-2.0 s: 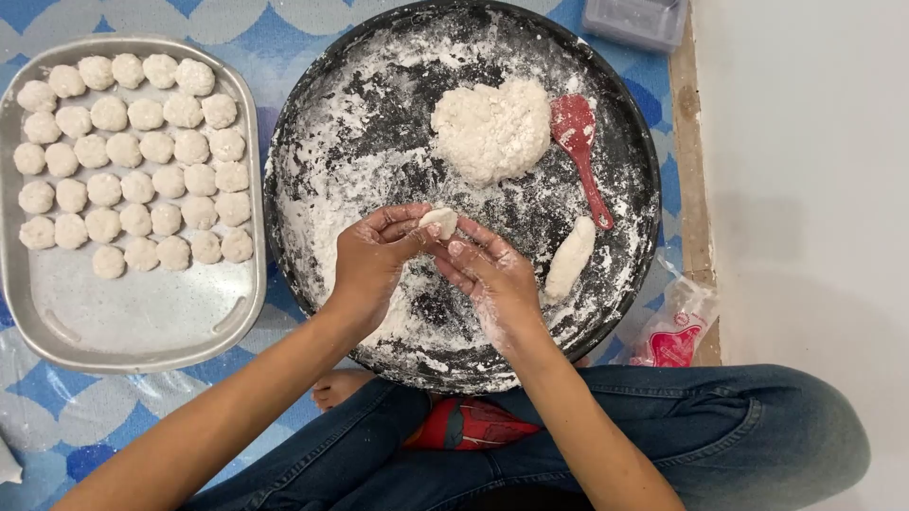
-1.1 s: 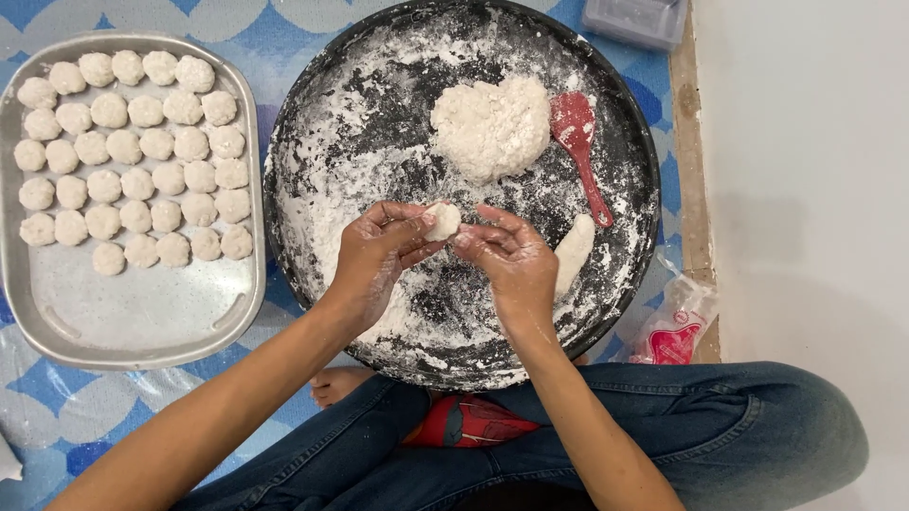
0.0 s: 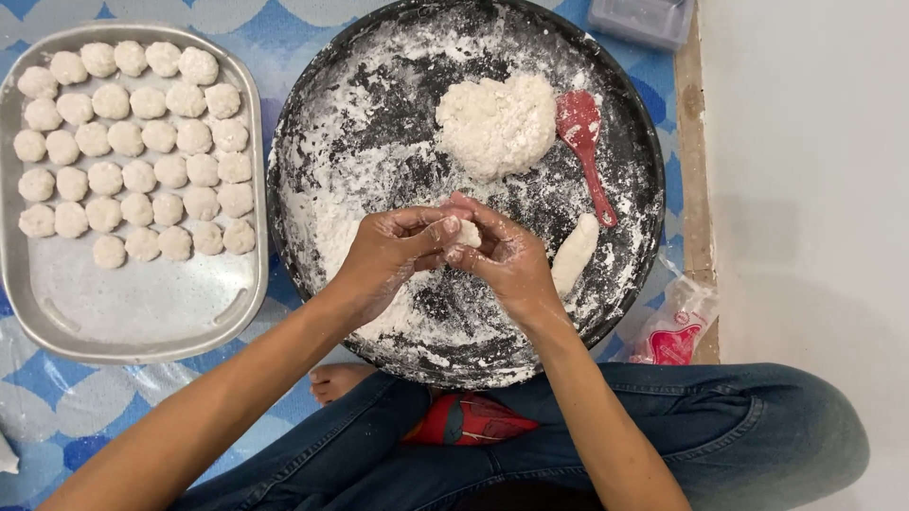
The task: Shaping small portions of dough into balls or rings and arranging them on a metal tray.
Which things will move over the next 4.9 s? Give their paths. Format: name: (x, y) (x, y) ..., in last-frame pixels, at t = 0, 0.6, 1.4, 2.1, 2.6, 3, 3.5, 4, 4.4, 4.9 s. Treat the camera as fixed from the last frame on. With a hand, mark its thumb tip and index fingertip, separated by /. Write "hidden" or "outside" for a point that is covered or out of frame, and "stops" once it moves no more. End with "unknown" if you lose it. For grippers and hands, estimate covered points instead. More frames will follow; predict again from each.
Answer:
round flattened dough ball: (464, 234) (460, 221) (457, 223) (451, 242) (445, 216) (444, 223) (436, 213) (365, 191) (206, 244) (103, 250)
left hand: (452, 226)/(455, 219) (448, 236)/(437, 213) (451, 236)/(432, 181) (439, 221)/(414, 174) (437, 230)/(426, 198) (441, 242)/(423, 186) (426, 218)/(410, 177) (378, 223)/(338, 148) (217, 257)/(187, 227) (86, 261)/(56, 242)
right hand: (440, 257)/(455, 196) (470, 230)/(473, 214) (464, 226)/(467, 209) (455, 228)/(459, 216) (451, 226)/(460, 207) (450, 220)/(457, 206) (449, 207)/(450, 195) (381, 190)/(390, 185) (216, 241)/(223, 229) (124, 288)/(127, 256)

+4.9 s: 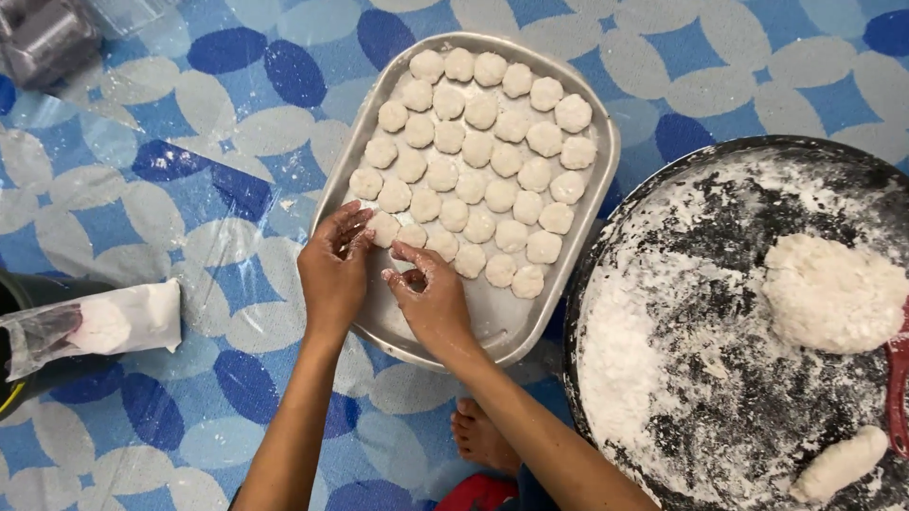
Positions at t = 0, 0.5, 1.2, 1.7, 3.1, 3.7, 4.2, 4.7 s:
round flattened dough ball: (382, 229) (384, 224) (393, 254) stops
elongated dough log: (841, 466) (841, 466) (841, 466) (809, 510) (778, 452) (817, 454) (756, 432) (799, 442)
left hand: (370, 235)/(356, 206) (385, 235)/(378, 213) (633, 368)/(650, 364) (727, 390)/(719, 381) (804, 506)/(805, 454) (863, 497)/(855, 485) (842, 458)/(815, 410) (834, 488)/(850, 413)
right hand: (389, 275)/(398, 244) (389, 289)/(406, 250) (769, 423)/(752, 387) (858, 462)/(844, 441) (810, 485)/(814, 454) (886, 496)/(888, 478) outside outside

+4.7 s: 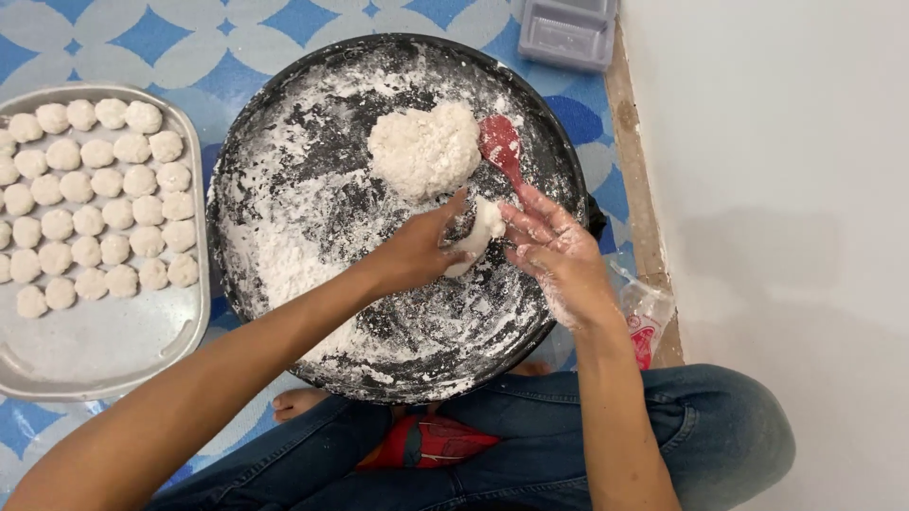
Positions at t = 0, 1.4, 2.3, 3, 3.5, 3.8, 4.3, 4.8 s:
small dough piece: hidden (394, 204) hidden hidden (373, 230) (378, 226) (385, 221) (385, 227)
left hand: (466, 254)/(463, 194) (353, 221)/(366, 188) (362, 279)/(345, 181) (364, 278)/(354, 181) (356, 278)/(348, 182) stops
right hand: (522, 251)/(526, 193) (413, 234)/(401, 194) (389, 257)/(385, 216) (387, 240)/(385, 197) (373, 259)/(380, 213) (387, 257)/(385, 235) (409, 240)/(395, 203) (373, 274)/(381, 231)

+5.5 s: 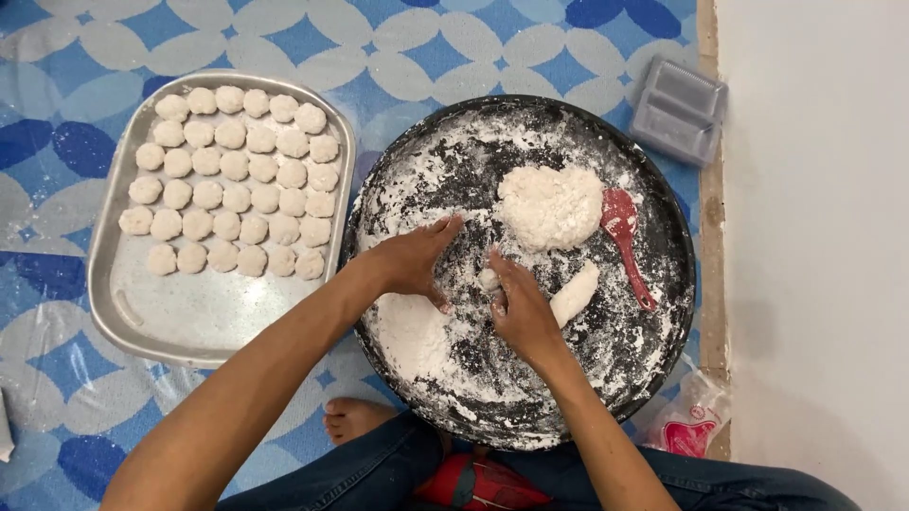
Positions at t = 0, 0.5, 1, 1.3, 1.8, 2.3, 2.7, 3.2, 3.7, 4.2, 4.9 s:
small dough piece: (489, 278) (504, 270) (510, 282) (511, 280) (518, 273) (504, 263) (493, 255) (481, 246) (491, 247) hidden hidden
right hand: (497, 300)/(490, 253) (503, 287)/(499, 261) (498, 295)/(494, 272) (499, 286)/(494, 274) (511, 286)/(497, 264) (487, 288)/(502, 242) (473, 266)/(480, 219) (482, 275)/(487, 231) (501, 291)/(502, 237) (466, 289)/(472, 250) (455, 283)/(474, 242)

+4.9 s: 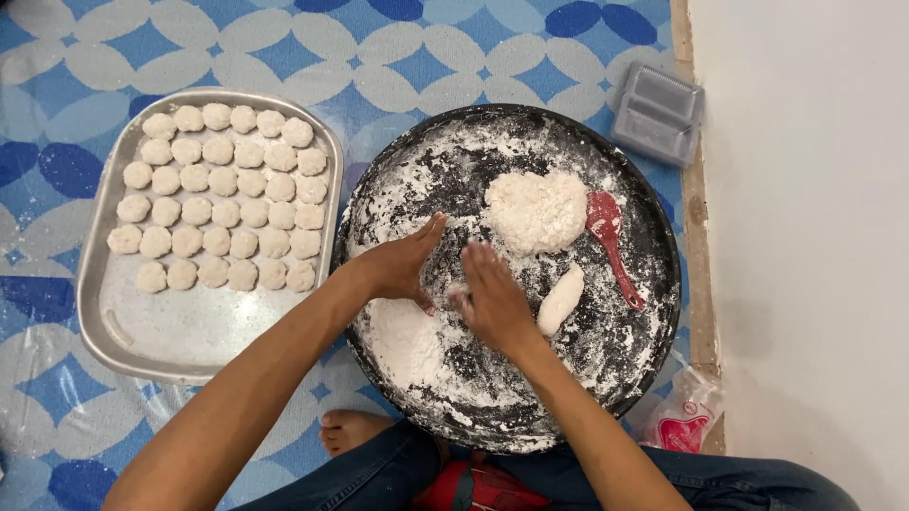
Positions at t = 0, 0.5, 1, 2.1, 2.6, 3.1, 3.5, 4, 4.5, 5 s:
small dough piece: hidden (485, 281) (482, 278) (465, 263) (474, 258) (439, 235) hidden hidden hidden hidden
red plastic rice paddle: (609, 240) (609, 240) (609, 240) (609, 240) (610, 230) (614, 247) (500, 359) (501, 335) (503, 330) (491, 300)
left hand: (425, 316)/(444, 221) (427, 313)/(444, 221) (470, 295)/(480, 225) (476, 278)/(481, 245) (479, 265)/(476, 251) (443, 238)/(441, 242) (442, 252)/(446, 222) (434, 227)/(434, 218) (432, 226)/(431, 226) (430, 245)/(436, 221)
right hand: (447, 287)/(464, 246) (498, 303)/(498, 272) (492, 290)/(491, 258) (501, 289)/(499, 266) (595, 256)/(597, 238) (605, 281)/(620, 246) (533, 413)/(514, 354) (528, 383)/(511, 328) (519, 360)/(510, 311) (508, 337)/(484, 290)

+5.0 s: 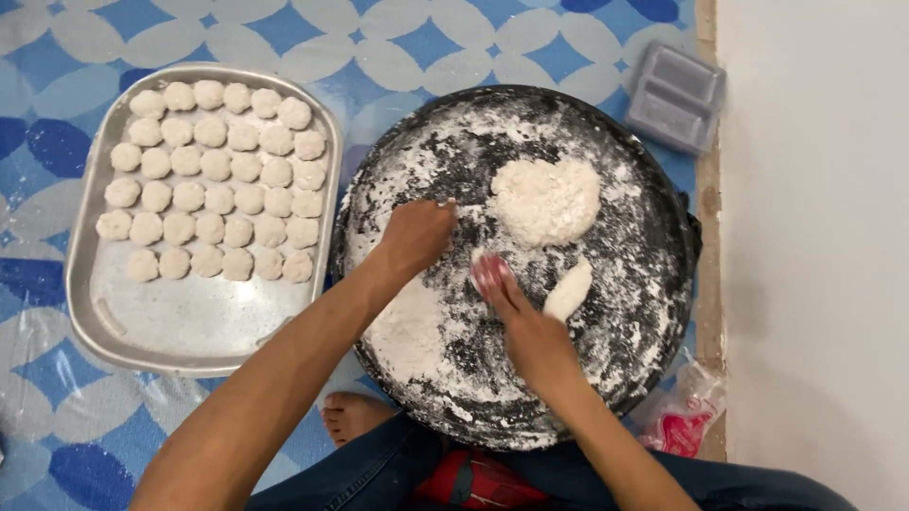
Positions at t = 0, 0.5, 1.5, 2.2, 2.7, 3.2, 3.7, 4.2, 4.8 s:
small dough piece: hidden hidden hidden (444, 221) (483, 255) (462, 273) (463, 269) (463, 269) (498, 272)
red plastic rice paddle: (501, 292) (498, 302) (631, 254) (606, 266) (618, 283) stops
left hand: (439, 233)/(445, 208) (438, 240)/(446, 209) (443, 224)/(456, 209) (457, 239)/(459, 221) (491, 251)/(497, 226) (469, 237)/(457, 233) (457, 252)/(456, 247) (457, 252)/(455, 252) (467, 248)/(460, 243)
right hand: (518, 330)/(494, 282) (523, 338)/(490, 296) (633, 283)/(635, 242) (624, 279)/(639, 247) (520, 285)/(520, 252) (458, 324)/(458, 289) (507, 306)/(499, 284) (501, 305)/(495, 278) (493, 279)/(492, 265)

